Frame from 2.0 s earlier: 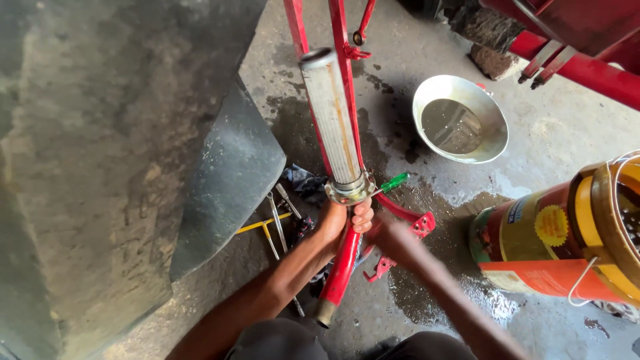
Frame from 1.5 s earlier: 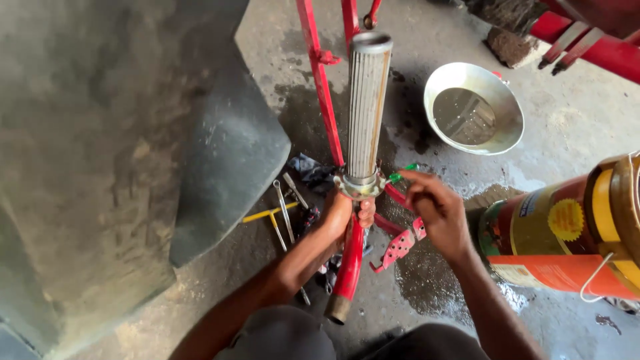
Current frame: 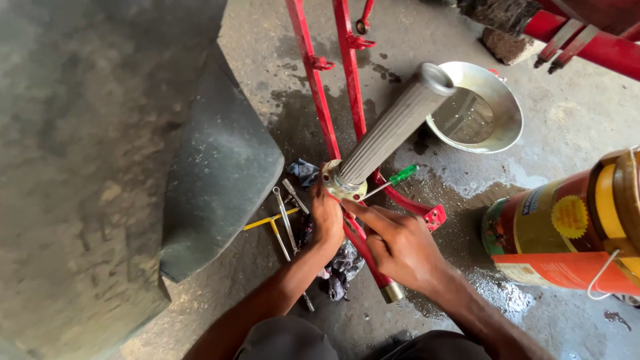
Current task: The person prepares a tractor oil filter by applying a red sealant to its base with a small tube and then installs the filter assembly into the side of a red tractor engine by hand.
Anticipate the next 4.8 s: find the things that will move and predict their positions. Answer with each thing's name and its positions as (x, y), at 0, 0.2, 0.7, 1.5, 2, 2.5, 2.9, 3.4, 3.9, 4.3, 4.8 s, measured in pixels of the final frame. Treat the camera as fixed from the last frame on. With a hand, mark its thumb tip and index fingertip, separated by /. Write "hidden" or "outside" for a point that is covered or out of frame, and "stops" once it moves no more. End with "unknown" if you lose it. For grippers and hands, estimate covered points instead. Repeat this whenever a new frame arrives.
left hand: (323, 170)/(343, 174) (320, 170)/(342, 170) (323, 166)/(344, 181) (335, 172)/(345, 185) (336, 174)/(348, 187) (332, 171)/(348, 184) (347, 180)/(355, 194) (347, 182)/(352, 194) (347, 180)/(354, 191) (333, 177)/(343, 180) (326, 167)/(341, 184)
right hand: (375, 236)/(347, 199) (369, 234)/(340, 191) (372, 228)/(345, 187) (395, 214)/(365, 185) (386, 210)/(357, 193) (371, 226)/(347, 192) (401, 197)/(375, 184) (391, 204)/(368, 187) (401, 203)/(376, 185) (369, 232)/(345, 191) (387, 233)/(361, 179)

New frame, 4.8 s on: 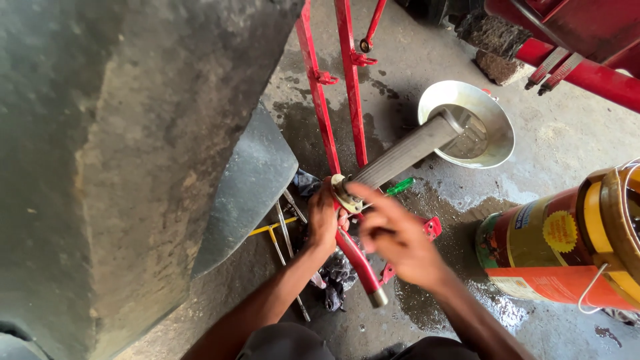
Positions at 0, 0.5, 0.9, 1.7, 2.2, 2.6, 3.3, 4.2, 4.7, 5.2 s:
pleated metal oil filter with red elbow pipe: (365, 182) (380, 198) (390, 197) (360, 184) (355, 182) (356, 182) (353, 175) (353, 173) (357, 170) (366, 170)
left hand: (327, 181)/(342, 197) (363, 212)/(371, 223) (353, 208)/(372, 210) (334, 197)/(340, 201) (326, 191)/(332, 193) (325, 186)/(330, 186) (320, 181)/(334, 184) (322, 180)/(323, 177) (317, 178)/(313, 172) (320, 173)/(319, 175)
right hand: (386, 244)/(362, 192) (419, 187)/(446, 144) (418, 162)/(458, 139) (405, 214)/(393, 195) (386, 237)/(366, 203) (393, 227)/(373, 202) (398, 210)/(379, 189) (377, 233)/(365, 191) (386, 233)/(369, 191) (366, 235)/(367, 186)

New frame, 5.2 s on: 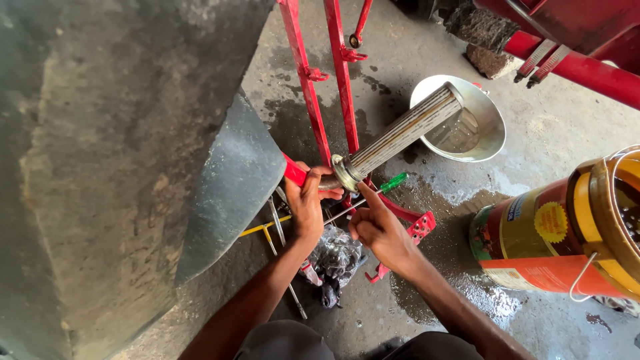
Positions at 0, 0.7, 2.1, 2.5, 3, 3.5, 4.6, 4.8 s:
pleated metal oil filter with red elbow pipe: (360, 165) (359, 170) (353, 163) (350, 167) (346, 169) (347, 179) (340, 185) (341, 184)
left hand: (314, 170)/(313, 171) (315, 174)/(313, 175) (317, 178)/(321, 177) (325, 180)/(340, 187) (322, 182)/(340, 190) (330, 188)/(343, 196) (328, 190)/(340, 199) (319, 188)/(335, 193)
right hand: (362, 231)/(361, 181) (383, 220)/(365, 196) (391, 225)/(383, 183) (378, 217)/(368, 170) (393, 229)/(373, 195) (386, 233)/(373, 192) (388, 232)/(357, 190) (383, 235)/(359, 188)

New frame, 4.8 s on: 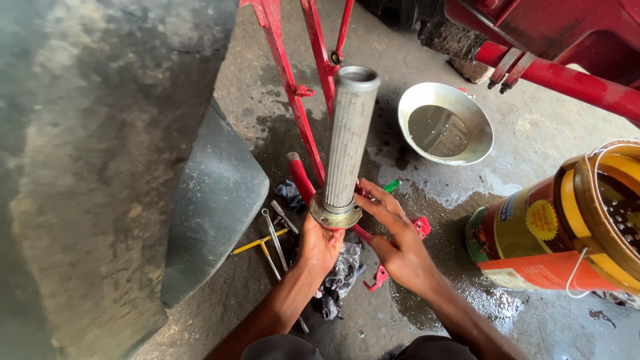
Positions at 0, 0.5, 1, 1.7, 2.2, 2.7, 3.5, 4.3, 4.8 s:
pleated metal oil filter with red elbow pipe: (338, 194) (351, 180) (368, 192) (364, 192) (367, 206) (359, 188) (360, 178) (357, 178) (353, 178)
left hand: (317, 199)/(332, 203) (312, 190)/(311, 187) (320, 188)/(316, 184) (318, 183)/(317, 182) (323, 188)/(318, 180) (315, 184)/(318, 191) (317, 186)/(322, 191) (315, 186)/(314, 186) (319, 190)/(324, 194)
right hand: (379, 243)/(353, 197) (376, 242)/(361, 192) (380, 205)/(353, 192) (379, 201)/(357, 201) (370, 193)/(351, 191) (381, 210)/(348, 195) (392, 202)/(356, 193) (374, 223)/(361, 194) (389, 233)/(376, 195)

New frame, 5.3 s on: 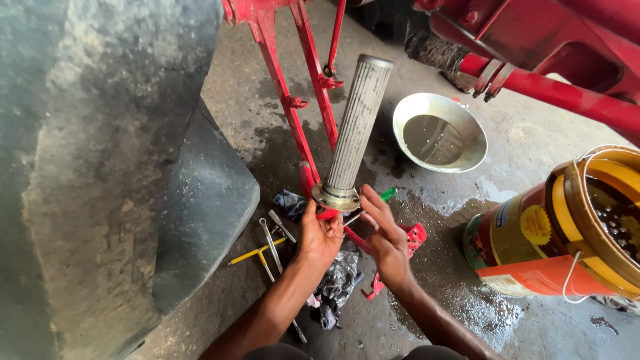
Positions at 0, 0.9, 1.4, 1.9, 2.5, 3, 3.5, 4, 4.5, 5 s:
pleated metal oil filter with red elbow pipe: (340, 181) (341, 182) (346, 173) (342, 172) (343, 173) (353, 178) (351, 185) (353, 222) (346, 221) (339, 223)
left hand: (313, 194)/(332, 202) (313, 197)/(319, 199) (316, 197)/(323, 195) (311, 197)/(317, 195) (310, 196)/(318, 195) (314, 202)/(301, 200) (316, 202)/(320, 202) (334, 208)/(348, 220) (331, 209)/(343, 216) (332, 216)/(351, 219)
right hand: (374, 242)/(361, 200) (382, 237)/(360, 206) (362, 240)/(363, 190) (376, 234)/(361, 193) (362, 240)/(353, 191) (352, 234)/(344, 193) (400, 219)/(391, 193) (404, 201)/(359, 209) (395, 215)/(345, 212) (391, 214)/(355, 231)

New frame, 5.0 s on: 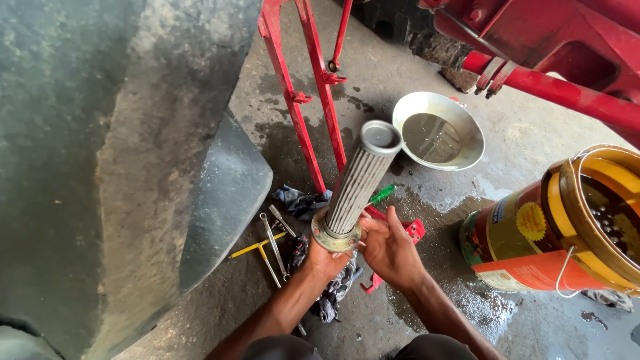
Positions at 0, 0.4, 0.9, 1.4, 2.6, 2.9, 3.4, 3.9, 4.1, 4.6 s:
pleated metal oil filter with red elbow pipe: (342, 217) (339, 223) (355, 236) (369, 252) (366, 256) (338, 210) (314, 203) (326, 154) (322, 105) (323, 36)
thin red linkage rod with eyelet: (342, 28) (342, 28) (342, 28) (342, 28) (342, 28) (342, 28) (342, 28) outside outside (412, 5)
left hand: (336, 210)/(354, 214) (332, 212)/(348, 219) (343, 213)/(357, 214) (349, 217)/(363, 218) (338, 239)/(361, 249) (319, 238)/(333, 237) (299, 241)/(301, 235) (304, 180)/(308, 189) (302, 135)/(305, 143) (307, 68)/(319, 80)
right hand: (393, 209)/(358, 224) (385, 221)/(364, 210) (383, 233)/(363, 214) (373, 253)/(348, 225) (365, 253)/(362, 232) (355, 262)/(347, 252) (387, 164)/(381, 168) (395, 55)/(399, 52) (411, 50)/(419, 45) (409, 57)/(419, 47)

